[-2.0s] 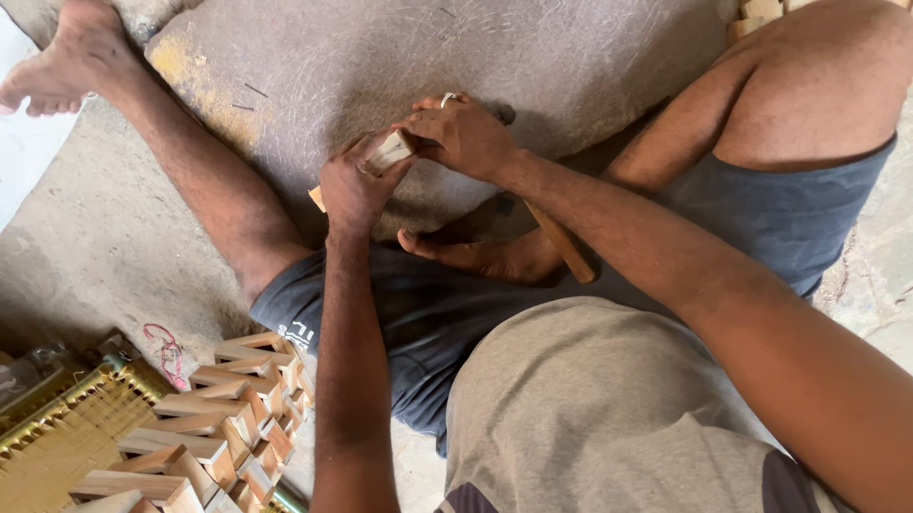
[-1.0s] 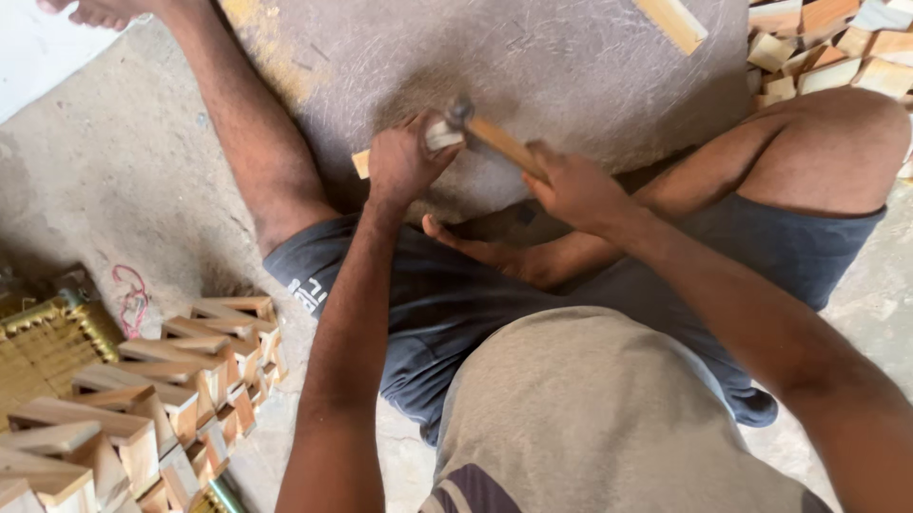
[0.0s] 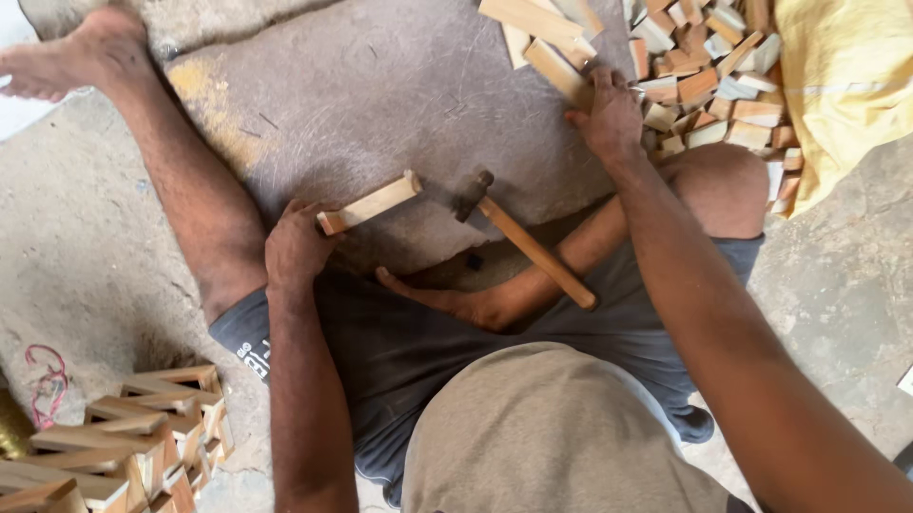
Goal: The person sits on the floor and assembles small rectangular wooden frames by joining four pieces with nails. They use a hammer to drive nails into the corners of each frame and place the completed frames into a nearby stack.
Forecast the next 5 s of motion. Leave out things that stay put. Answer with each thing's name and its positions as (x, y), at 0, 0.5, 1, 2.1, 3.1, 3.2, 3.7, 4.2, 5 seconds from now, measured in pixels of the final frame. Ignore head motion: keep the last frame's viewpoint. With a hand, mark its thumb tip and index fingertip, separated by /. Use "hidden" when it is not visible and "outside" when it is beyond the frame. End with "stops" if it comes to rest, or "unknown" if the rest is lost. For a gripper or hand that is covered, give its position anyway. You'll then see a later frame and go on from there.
hammer with wooden handle: (521, 238) (521, 238) (521, 238) (465, 201) (508, 184) (493, 194) (495, 186) (498, 211) (533, 266)
small wooden frame: (371, 204) (382, 201) (394, 199) (388, 199) (387, 183) (387, 176) (379, 186) (374, 183) (437, 217)
long wooden slat: (559, 73) (466, 187) (382, 184) hidden hidden hidden hidden hidden hidden
left hand: (336, 233)/(327, 207) (359, 195)/(348, 163) (415, 194)/(401, 157) (424, 201)/(383, 133) (416, 187)/(402, 155) (413, 187)/(403, 155) (409, 191)/(391, 167) (413, 195)/(376, 151) (387, 200)/(367, 176)
right hand: (566, 124)/(590, 96) (519, 213)/(516, 201) (521, 231)/(521, 206) (505, 249)/(507, 237) (503, 217)/(505, 220) (498, 228)/(501, 232) (504, 224)/(506, 200) (517, 232)/(509, 198) (479, 252)/(474, 220)

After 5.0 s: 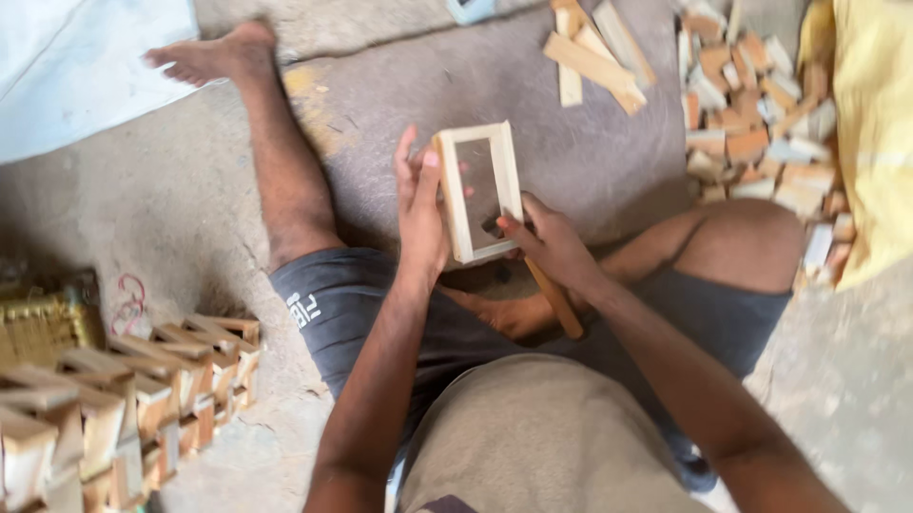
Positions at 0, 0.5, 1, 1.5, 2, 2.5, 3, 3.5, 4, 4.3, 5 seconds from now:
small wooden frame: (479, 192) (383, 235) outside outside hidden hidden hidden hidden hidden hidden hidden
small wooden frame: hidden hidden hidden hidden hidden (656, 75) (554, 152) (451, 229) (414, 205) (423, 207) (426, 189)
short wooden block: hidden hidden hidden hidden hidden hidden hidden hidden hidden (678, 141) (481, 196)
left hand: (437, 162)/(427, 143) (356, 245)/(331, 239) outside outside (453, 240)/(459, 208) (471, 234)/(469, 216) (464, 196)/(454, 176) (484, 224)/(484, 210) (427, 174)/(432, 170) (403, 165)/(434, 161) (452, 184)/(441, 159)
right hand: (511, 231)/(515, 208) (446, 278)/(446, 231) (473, 311)/(466, 276) (495, 304)/(496, 288) (548, 274)/(551, 267) (698, 94)/(725, 47) (649, 120)/(661, 109) (681, 134)/(674, 119) (751, 151)/(775, 117) (711, 144)/(713, 135) (479, 209)/(476, 181)

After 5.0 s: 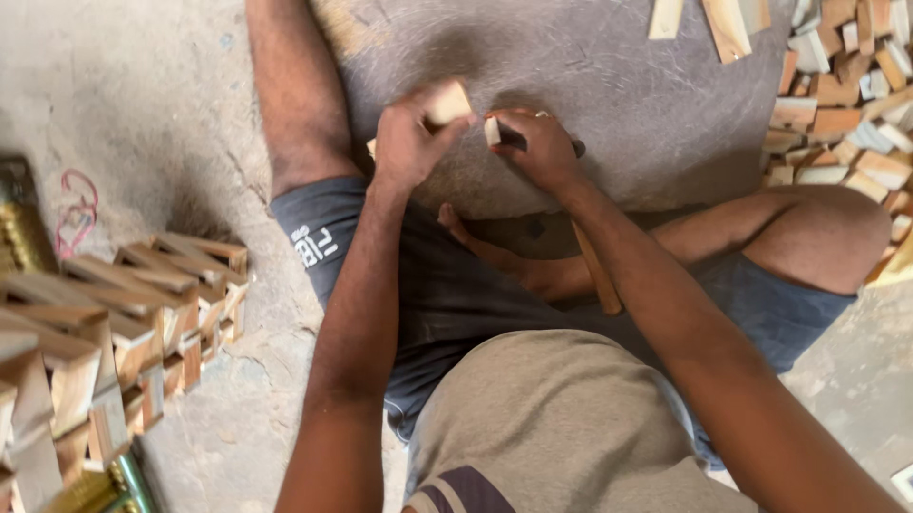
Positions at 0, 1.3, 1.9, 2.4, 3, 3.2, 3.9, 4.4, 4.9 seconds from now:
hammer with wooden handle: (588, 249) (621, 265) (597, 237) (597, 237) (597, 237) (597, 237) (597, 237) (622, 165) (607, 160)
small wooden frame: (432, 114) (459, 135) (462, 129) (456, 148) (414, 127) (430, 89) (464, 130) (461, 130) (472, 125)
short wooden block: (494, 131) hidden (431, 88) (425, 111) (453, 151) hidden hidden hidden hidden
short wooden block: hidden hidden hidden (849, 78) (581, 129) (507, 130) (497, 128) hidden hidden
left hand: (467, 113)/(455, 77) (486, 147)/(479, 110) (432, 101)/(412, 105) (448, 126)/(436, 91) (391, 58)/(397, 29) (463, 98)/(448, 58) (491, 148)/(489, 108) stops
right hand: (489, 147)/(490, 111) (571, 233)/(583, 217) (712, 178)/(724, 152) (835, 84)/(832, 70) (563, 142)/(563, 121) (501, 158)/(507, 123) (501, 166)/(514, 117) (587, 221)/(597, 195) (576, 216)/(582, 214)

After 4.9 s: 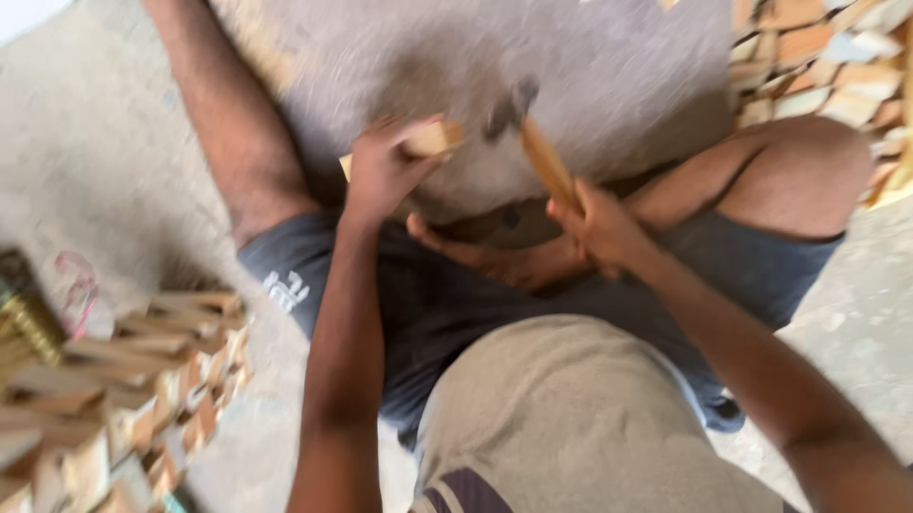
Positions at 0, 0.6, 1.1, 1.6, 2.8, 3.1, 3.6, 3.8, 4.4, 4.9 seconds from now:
hammer with wooden handle: (542, 157) (539, 187) (539, 187) (584, 201) (558, 148) (577, 150) (607, 133) (543, 145) (504, 126) (538, 132)
small wooden frame: (417, 143) (423, 142) (399, 153) (427, 133) (422, 118) (408, 136) (431, 117) (418, 122) (413, 124) (422, 131)
long wooden slat: hidden outside (474, 171) (445, 124) hidden hidden hidden hidden hidden hidden
left hand: (440, 159)/(427, 120) (367, 159)/(370, 124) (454, 124)/(475, 103) (466, 142)/(449, 105) (434, 128)/(438, 103) (369, 141)/(347, 118) (468, 135)/(459, 96) (467, 132)/(459, 94) (458, 132)/(442, 100) (470, 138)/(458, 66)
right hand: (548, 205)/(558, 199) outside (534, 182)/(506, 181) (543, 198)/(545, 178) (562, 193)/(569, 193) (558, 191)/(564, 195) (563, 168)/(561, 178) (545, 191)/(549, 194) (551, 185)/(557, 161) (555, 176)/(569, 176)

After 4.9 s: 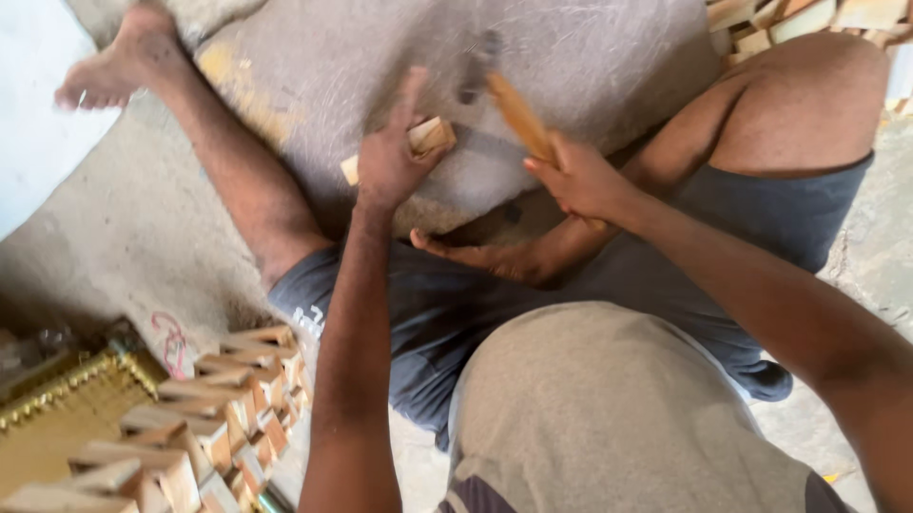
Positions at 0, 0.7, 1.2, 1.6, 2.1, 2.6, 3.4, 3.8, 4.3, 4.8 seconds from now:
hammer with wooden handle: (522, 121) (588, 176) stops
small wooden frame: (414, 143) (419, 179) outside outside outside hidden hidden hidden hidden hidden
greyish wooden slat: hidden outside outside outside outside outside outside (436, 172) (387, 152) (393, 160)
left hand: (450, 141)/(421, 78) (385, 214)/(347, 211) outside outside (404, 306)/(334, 303) (333, 263)/(286, 262) (378, 219)/(318, 214) (411, 124)/(421, 106) (330, 123)/(365, 104) (346, 120)/(370, 103)
right hand: (528, 163)/(549, 160) (470, 242)/(451, 195) (466, 251)/(447, 201) (478, 260)/(459, 222) (541, 262)/(541, 253) outside outside (603, 74)/(599, 83) outside outside

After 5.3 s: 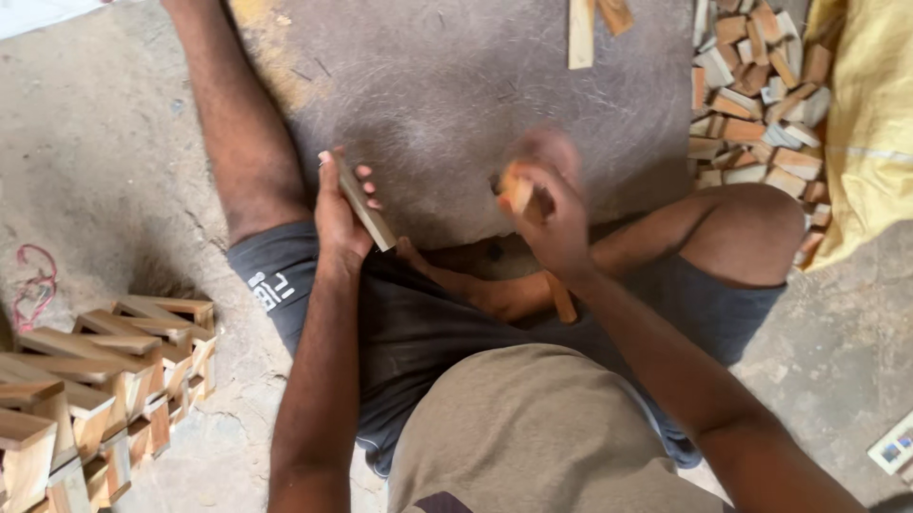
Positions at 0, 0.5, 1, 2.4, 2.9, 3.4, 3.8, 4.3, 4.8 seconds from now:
hammer with wooden handle: (553, 282) (553, 282) (553, 282) (524, 240) (496, 195) (561, 223) (530, 198) (541, 252) (541, 252)
greyish wooden slat: (359, 202) (373, 202) (409, 174) (414, 181) (417, 180) (415, 171) (366, 161) (411, 172) (417, 179)
short orange wooden block: (516, 191) (487, 196) (443, 170) (440, 177) (416, 154) (390, 130) (368, 109) (370, 141) (357, 150)
left hand: (321, 159)/(343, 148) (333, 153)/(377, 139) (437, 184)/(425, 147) (439, 189)/(431, 162) (444, 191)/(430, 163) (439, 175)/(418, 150) (364, 135)/(354, 132) (378, 148)/(349, 132) (422, 187)/(423, 161)
right hand: (511, 201)/(506, 193) (464, 203)/(467, 163) (445, 189)/(438, 154) (508, 234)/(518, 235) (519, 257)/(530, 242) (523, 258)/(530, 254) (528, 248)/(538, 241) (719, 148)/(739, 106) (700, 109)/(674, 98)

